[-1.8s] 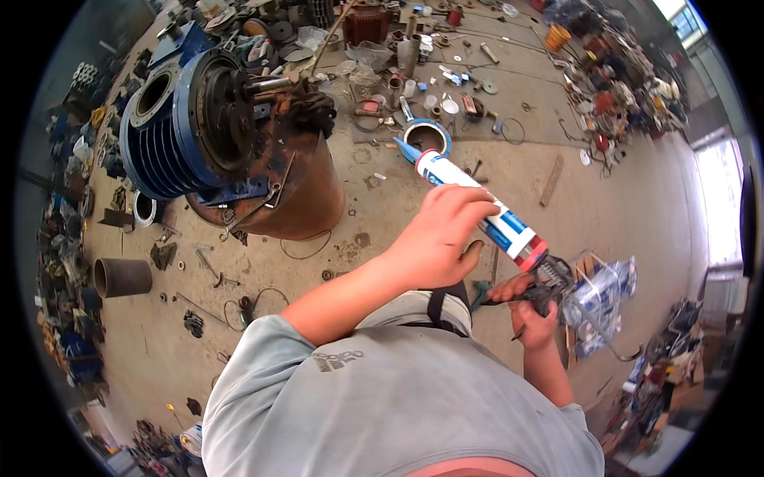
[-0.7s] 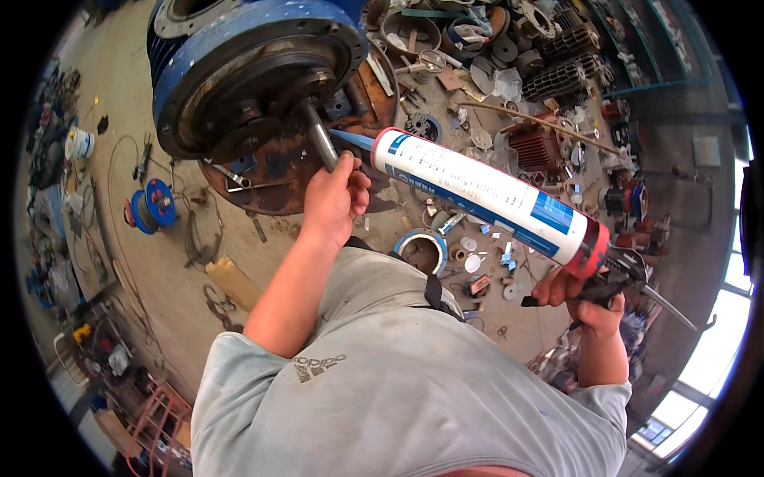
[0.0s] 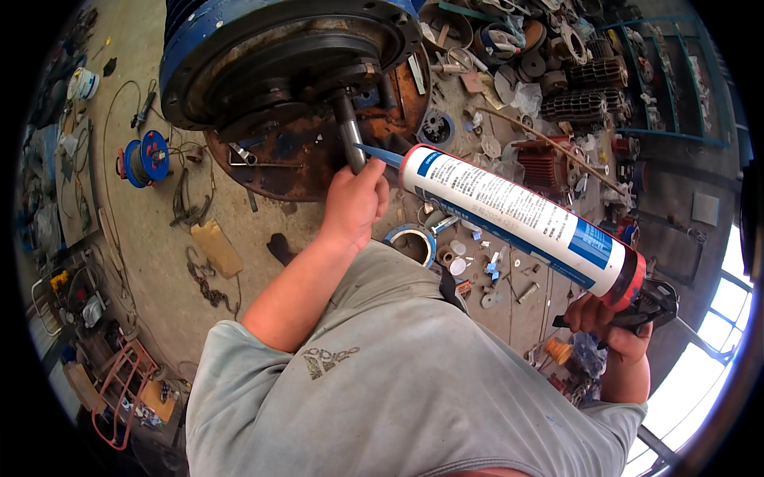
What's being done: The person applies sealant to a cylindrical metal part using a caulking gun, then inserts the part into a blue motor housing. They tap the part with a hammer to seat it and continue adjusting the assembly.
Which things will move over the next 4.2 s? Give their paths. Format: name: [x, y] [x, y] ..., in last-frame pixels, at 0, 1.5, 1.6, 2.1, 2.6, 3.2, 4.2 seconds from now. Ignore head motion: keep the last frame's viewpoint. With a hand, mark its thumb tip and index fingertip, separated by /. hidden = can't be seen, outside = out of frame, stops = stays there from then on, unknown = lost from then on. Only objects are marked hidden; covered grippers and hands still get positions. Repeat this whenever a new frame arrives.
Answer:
left hand: [378, 157]/[379, 178] [379, 167]/[376, 174] [379, 166]/[376, 174] [377, 163]/[370, 186] [377, 166]/[372, 175] [374, 163]/[363, 188] [363, 170]/[356, 186]
right hand: [619, 340]/[602, 319] [627, 332]/[602, 322] [628, 332]/[603, 322] [631, 329]/[605, 324] [631, 326]/[605, 319] [632, 322]/[605, 316] [635, 315]/[605, 310]

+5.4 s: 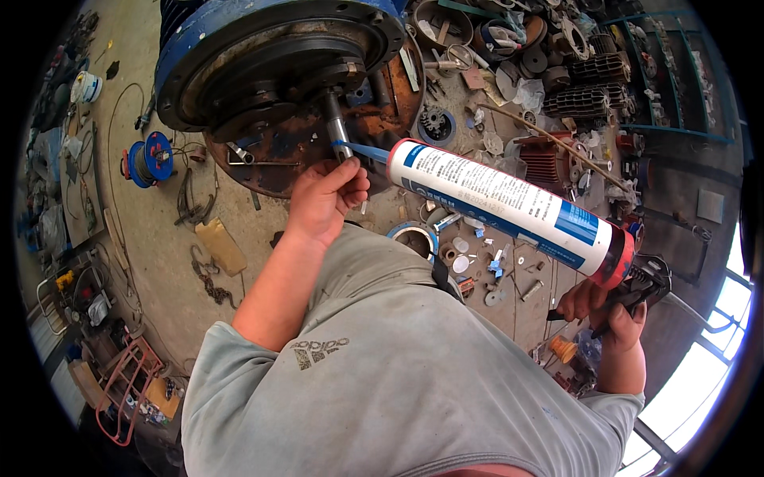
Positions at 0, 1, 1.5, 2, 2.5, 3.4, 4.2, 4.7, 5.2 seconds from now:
left hand: [349, 160]/[355, 164] [341, 161]/[358, 161] [335, 161]/[358, 161] [331, 160]/[359, 162] [331, 160]/[360, 162] [336, 161]/[356, 164] [345, 161]/[347, 171] [348, 164]/[341, 175] [349, 169]/[336, 179]
right hand: [623, 311]/[594, 303] [624, 312]/[593, 300] [623, 311]/[592, 299] [622, 310]/[592, 296] [622, 309]/[593, 297] [624, 305]/[595, 295] [622, 304]/[594, 295] [623, 304]/[594, 296] [670, 314]/[594, 300]

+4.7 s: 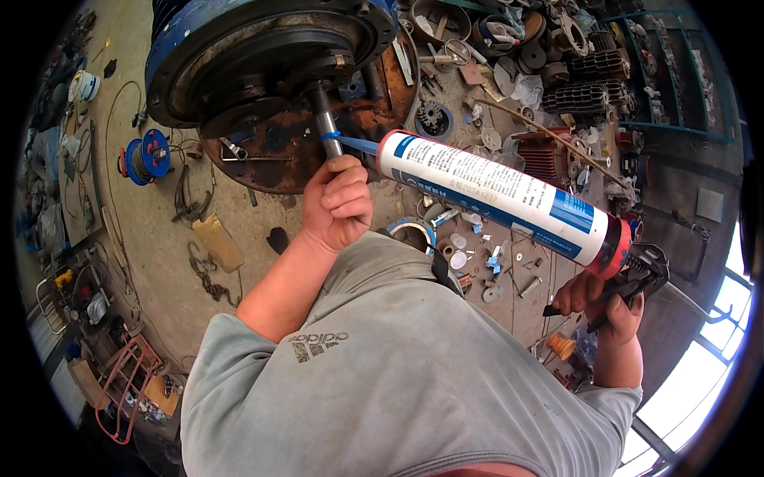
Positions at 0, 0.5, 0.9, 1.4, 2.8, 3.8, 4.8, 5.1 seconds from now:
caulking gun with white and blue sealant cartridge: [530, 207] [529, 210] [531, 210] [537, 225] [530, 215] [552, 338] [482, 400] [469, 416]
left hand: [338, 158]/[330, 169] [339, 163]/[325, 173] [338, 164]/[324, 174] [383, 221]/[395, 236] [493, 198]/[528, 170] [516, 302]/[529, 301] [423, 367]/[429, 368] [411, 402]/[431, 409]
right hand: [621, 303]/[591, 293] [670, 313]/[591, 298] [668, 308]/[589, 298] [657, 339]/[587, 313] [647, 329]/[584, 300] [541, 358]/[537, 351] [405, 382]/[446, 385] [383, 396]/[408, 397]

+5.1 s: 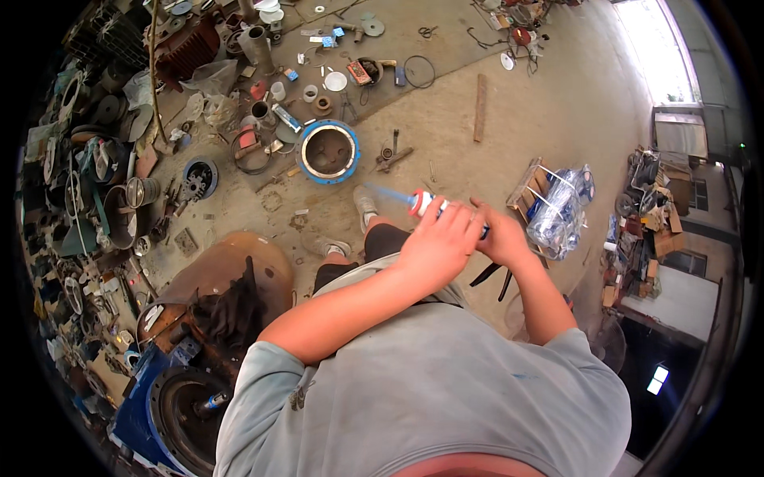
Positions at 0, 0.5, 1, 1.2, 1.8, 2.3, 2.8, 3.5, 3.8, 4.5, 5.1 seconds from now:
caulking gun with white and blue sealant cartridge: [460, 221] [459, 134] [419, 101] [414, 100] [406, 109] stops
cylindrical steel sleeve: [129, 459] [129, 459] [129, 459] [129, 459] [129, 459] [129, 459] [129, 459] [129, 459] [129, 459] [129, 459] [154, 476]
left hand: [462, 239]/[476, 207] [328, 269]/[315, 258] [334, 271]/[326, 269] [346, 231]/[338, 227] [366, 220]/[359, 217] [377, 204]/[366, 196] [371, 201]/[357, 186] [298, 308]/[274, 308] [239, 322]/[211, 325] [250, 329]/[224, 339] [290, 412]/[276, 415]
right hand: [470, 241]/[476, 201] [457, 158]/[463, 148] [420, 116]/[429, 111] [418, 113]/[426, 107] [407, 141]/[411, 132] [374, 196]/[376, 197] [362, 173]/[345, 194] [317, 248]/[304, 238] [263, 292]/[254, 283] [158, 444]/[130, 437] [165, 476]/[147, 470]

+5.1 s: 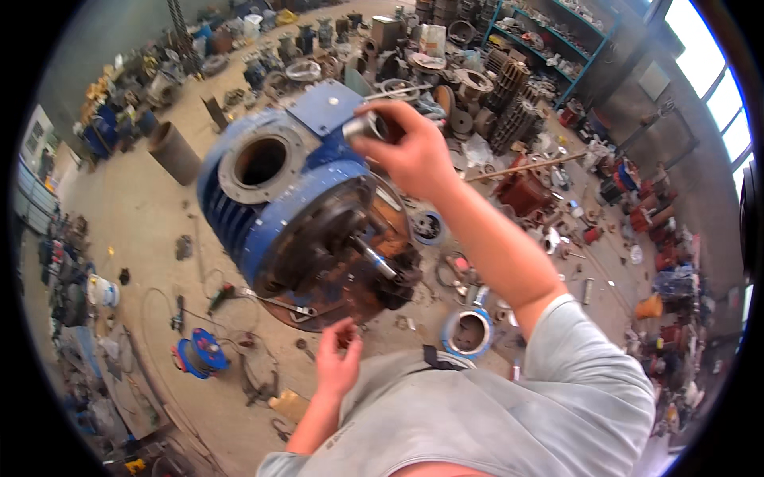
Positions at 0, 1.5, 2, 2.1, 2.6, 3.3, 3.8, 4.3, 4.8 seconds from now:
cylindrical steel sleeve: [364, 129] [592, 357] [582, 357] [588, 357] [547, 358] [414, 287] [405, 287] [403, 281] [395, 273]
left hand: [357, 340]/[348, 322] [587, 368]/[594, 337] [587, 369]/[583, 349] [591, 363]/[583, 351] [536, 367]/[546, 343] [238, 259]/[237, 238] [238, 225]/[230, 210] [241, 228]/[236, 214] [244, 227]/[237, 215]
right hand: [360, 148]/[363, 122] [596, 357]/[578, 324] [587, 349]/[574, 344] [584, 345]/[578, 338] [545, 369]/[553, 345] [412, 299]/[421, 287] [403, 303]/[417, 287] [400, 299]/[417, 283] [393, 290]/[409, 274]

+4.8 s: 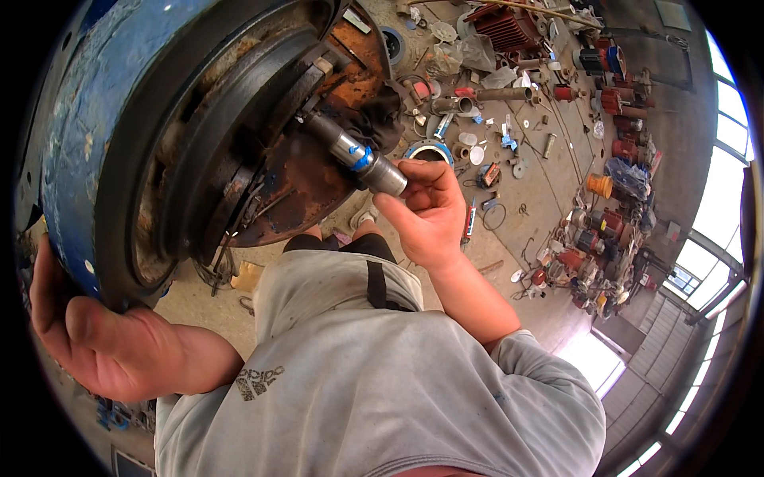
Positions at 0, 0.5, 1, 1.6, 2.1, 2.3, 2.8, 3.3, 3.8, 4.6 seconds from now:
left hand: [58, 311]/[45, 244] [59, 319]/[46, 250] [60, 310]/[49, 242] [56, 305]/[47, 247] [55, 292]/[49, 237] [59, 299]/[50, 240] [65, 285]/[51, 240] [62, 289]/[49, 243] [65, 295]/[49, 246] [73, 267]/[61, 228]
right hand: [380, 202]/[404, 169] [376, 207]/[401, 172] [374, 201]/[395, 170] [373, 198]/[395, 170] [357, 195]/[368, 186] [359, 194]/[379, 179] [357, 197]/[369, 190] [351, 196]/[372, 187] [349, 196]/[373, 191] [353, 200]/[369, 193]

